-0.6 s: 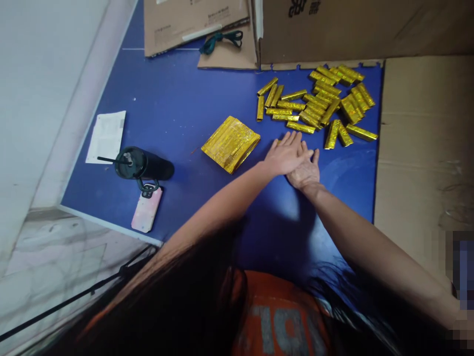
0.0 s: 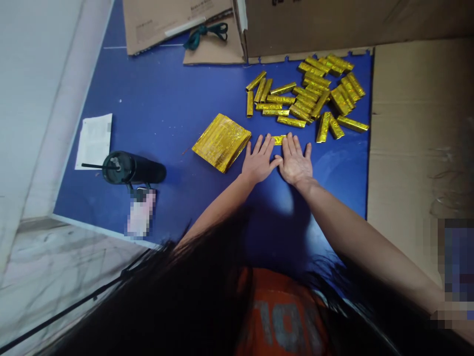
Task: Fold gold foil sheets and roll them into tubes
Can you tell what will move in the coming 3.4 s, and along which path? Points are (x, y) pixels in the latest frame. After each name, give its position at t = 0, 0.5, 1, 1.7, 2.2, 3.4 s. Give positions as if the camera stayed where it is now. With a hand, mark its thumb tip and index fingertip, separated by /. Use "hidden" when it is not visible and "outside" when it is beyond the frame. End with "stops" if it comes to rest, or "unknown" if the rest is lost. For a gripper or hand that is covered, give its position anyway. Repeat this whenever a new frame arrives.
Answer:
folded gold foil strip: (278, 140) (273, 138) (275, 139) (275, 153) (276, 164) (272, 178)
left hand: (280, 160)/(275, 139) (273, 158)/(274, 140) (273, 159)/(275, 140) (272, 178)/(268, 156) (277, 193)/(276, 169) (272, 196)/(275, 180)
right hand: (278, 156)/(284, 138) (269, 152)/(278, 134) (270, 156)/(278, 140) (274, 173)/(284, 155) (275, 185)/(281, 167) (279, 186)/(279, 178)

